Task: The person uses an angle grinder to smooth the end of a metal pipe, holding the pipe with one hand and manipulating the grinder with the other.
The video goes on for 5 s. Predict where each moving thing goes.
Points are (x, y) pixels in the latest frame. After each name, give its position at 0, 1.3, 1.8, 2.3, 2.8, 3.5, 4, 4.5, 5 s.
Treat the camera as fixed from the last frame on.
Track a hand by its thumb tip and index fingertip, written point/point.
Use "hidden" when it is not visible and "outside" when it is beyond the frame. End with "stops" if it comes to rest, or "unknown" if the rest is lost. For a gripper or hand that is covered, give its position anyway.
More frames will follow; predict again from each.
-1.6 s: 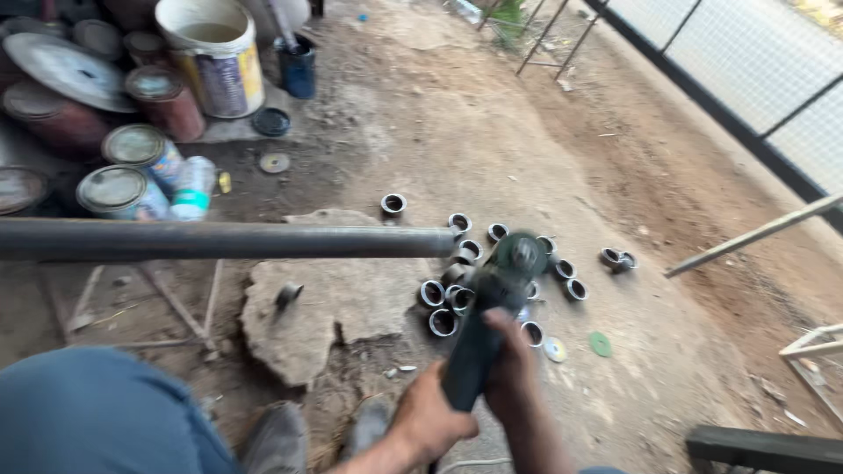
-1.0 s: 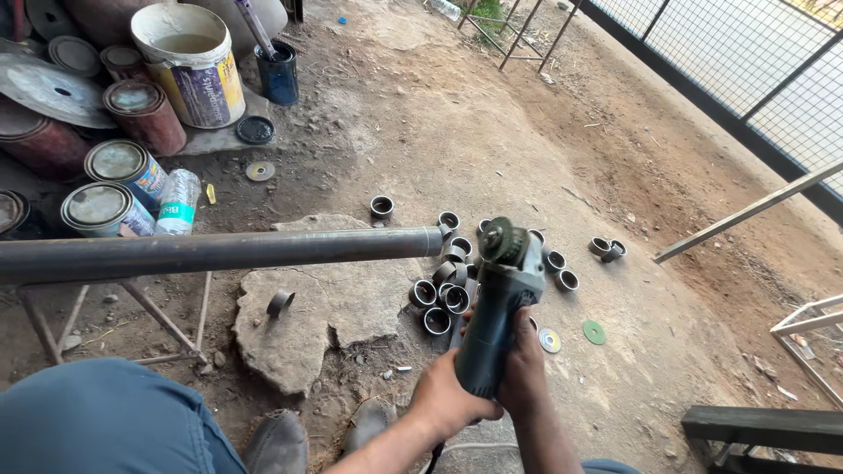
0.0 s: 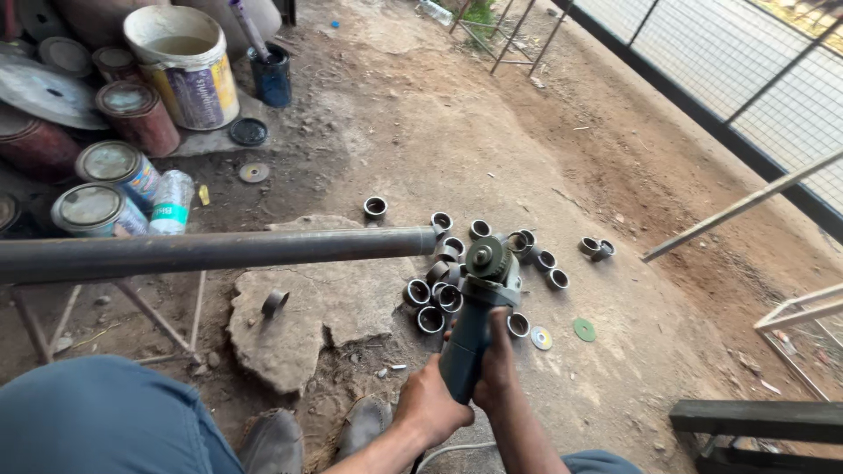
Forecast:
angle grinder: (477, 316) (463, 296) (528, 303) (460, 286) (511, 264) (503, 284) (470, 304) stops
long metal pipe: (219, 250) (219, 250) (331, 244) (310, 247) (315, 243) (300, 238) (265, 234) (247, 238) (248, 235)
left hand: (462, 416)/(443, 372) (462, 401)/(432, 354) (332, 280)/(336, 229) (274, 282)/(277, 232) (285, 279)/(284, 234) (298, 284)/(299, 229) (282, 284)/(297, 224) (269, 241)/(295, 228) (272, 250)/(294, 241)
right hand: (501, 311)/(458, 317) (454, 284)/(460, 273) (509, 295)/(519, 290) (448, 273)/(456, 272) (505, 253)/(504, 251) (488, 282)/(494, 269) (451, 292)/(464, 289) stops

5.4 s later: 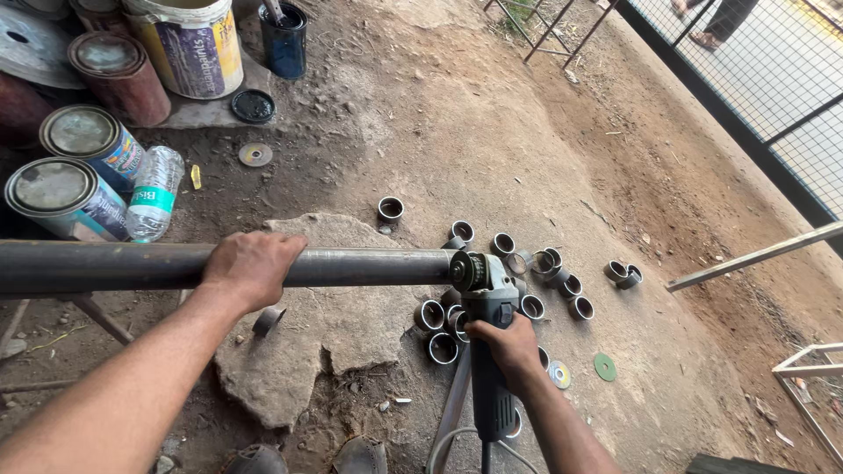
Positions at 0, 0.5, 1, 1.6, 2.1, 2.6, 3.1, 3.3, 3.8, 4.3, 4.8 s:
long metal pipe: (227, 266) (223, 268) (222, 267) (220, 265) (216, 265) (212, 266) (210, 265) (208, 264) (207, 264) (208, 266) (202, 268)

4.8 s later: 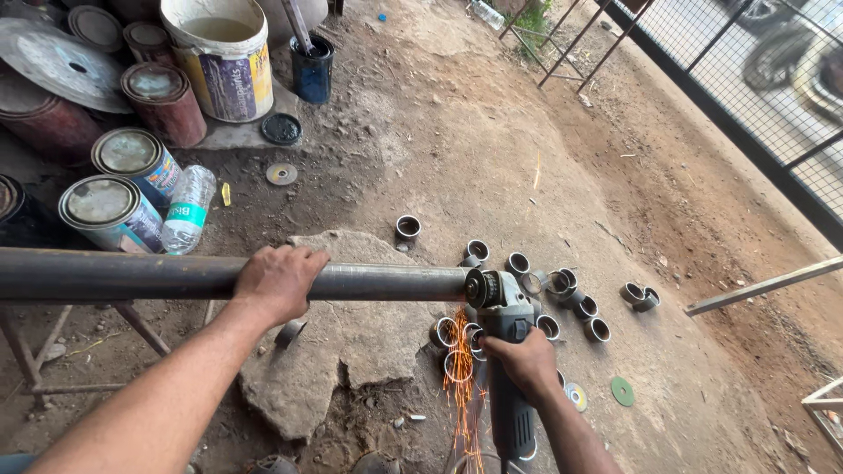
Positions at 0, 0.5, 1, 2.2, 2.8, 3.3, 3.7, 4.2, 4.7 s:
left hand: (294, 286)/(326, 252) (293, 290)/(325, 255) (294, 292)/(324, 255) (295, 284)/(324, 255) (293, 287)/(323, 255) (294, 288)/(325, 251) (294, 290)/(324, 251) (294, 285)/(324, 258) (297, 301)/(320, 273)

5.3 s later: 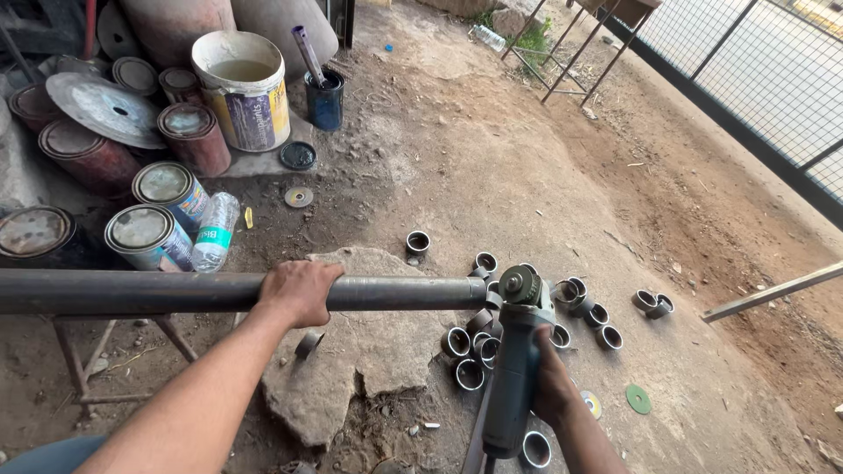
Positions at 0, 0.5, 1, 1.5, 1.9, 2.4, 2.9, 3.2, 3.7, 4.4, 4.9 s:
angle grinder: (516, 359) (518, 355) (516, 369) (510, 368) (512, 364) (508, 362) (508, 366) (511, 371) (579, 386) (541, 463) (540, 460)
long metal pipe: (242, 292) (241, 293) (247, 292) (243, 292) (233, 296) (228, 294) (235, 297) (243, 298) (274, 302) (252, 304) (244, 311)
left hand: (309, 306)/(337, 283) (313, 306)/(336, 283) (312, 307)/(338, 279) (312, 307)/(338, 276) (315, 309)/(334, 282) (311, 304)/(337, 279) (313, 306)/(339, 281) (313, 307)/(341, 277) (312, 329)/(333, 281) (323, 339)/(334, 271) (324, 345)/(336, 274)
right hand: (548, 327)/(504, 347) (524, 333)/(508, 342) (498, 353)/(505, 351) (491, 351)/(501, 348) (491, 348)/(498, 342) (488, 351)/(500, 348) (487, 353)/(502, 350) (491, 357)/(502, 354) (590, 359)/(570, 363) (528, 429)/(533, 445) (523, 429)/(528, 442)

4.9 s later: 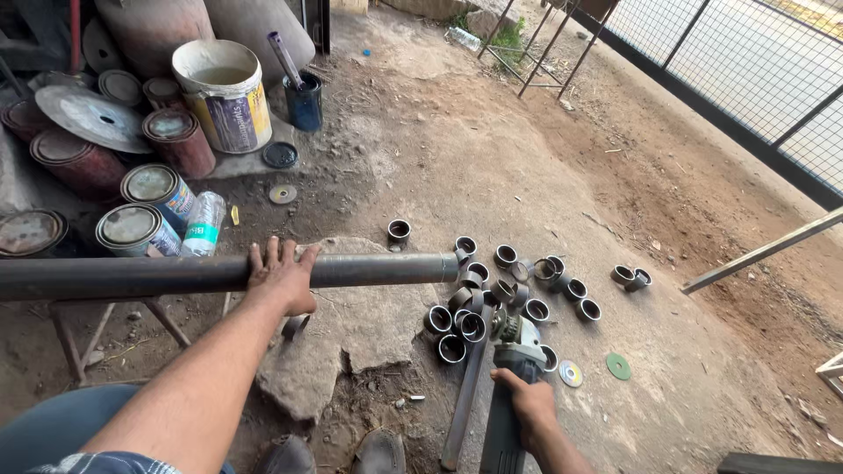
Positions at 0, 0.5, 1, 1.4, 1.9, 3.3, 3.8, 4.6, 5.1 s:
angle grinder: (510, 396) (512, 397) (510, 395) (507, 393) (508, 394) (508, 395) (509, 395) (512, 394) (483, 356)
left hand: (305, 303)/(314, 240) (300, 302)/(316, 242) (303, 301)/(315, 241) (298, 300)/(312, 242) (304, 300)/(315, 241) (309, 302)/(314, 241) (308, 304)/(313, 240) (399, 263)/(413, 192) (465, 447)/(459, 403)
right hand: (493, 370)/(500, 383) (493, 373)/(504, 388) (490, 372)/(503, 386) (487, 373)/(499, 387) (487, 373)/(501, 387) (488, 375)/(499, 386) (488, 375)/(500, 389) (496, 371)/(508, 385) (484, 341)/(469, 353)

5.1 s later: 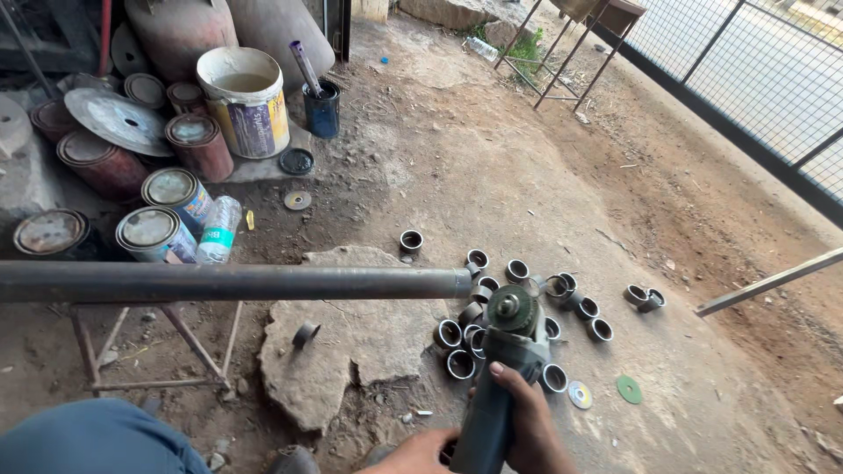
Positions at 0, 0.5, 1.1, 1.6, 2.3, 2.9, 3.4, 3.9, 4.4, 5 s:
angle grinder: (498, 382) (437, 359) (443, 351) (449, 350) (447, 351) (453, 357) (453, 356) (455, 356) (429, 354) (429, 354)
left hand: outside/(471, 428) (447, 434)/(436, 400) (446, 425)/(438, 392) (448, 425)/(440, 394) unknown
right hand: (501, 368)/(484, 378) (472, 342)/(445, 342) (475, 362)/(441, 341) (481, 352)/(441, 338) (477, 356)/(440, 342) (484, 356)/(443, 351) (487, 358)/(449, 353) (486, 358)/(448, 349) (463, 344)/(413, 355) (459, 349)/(417, 355)

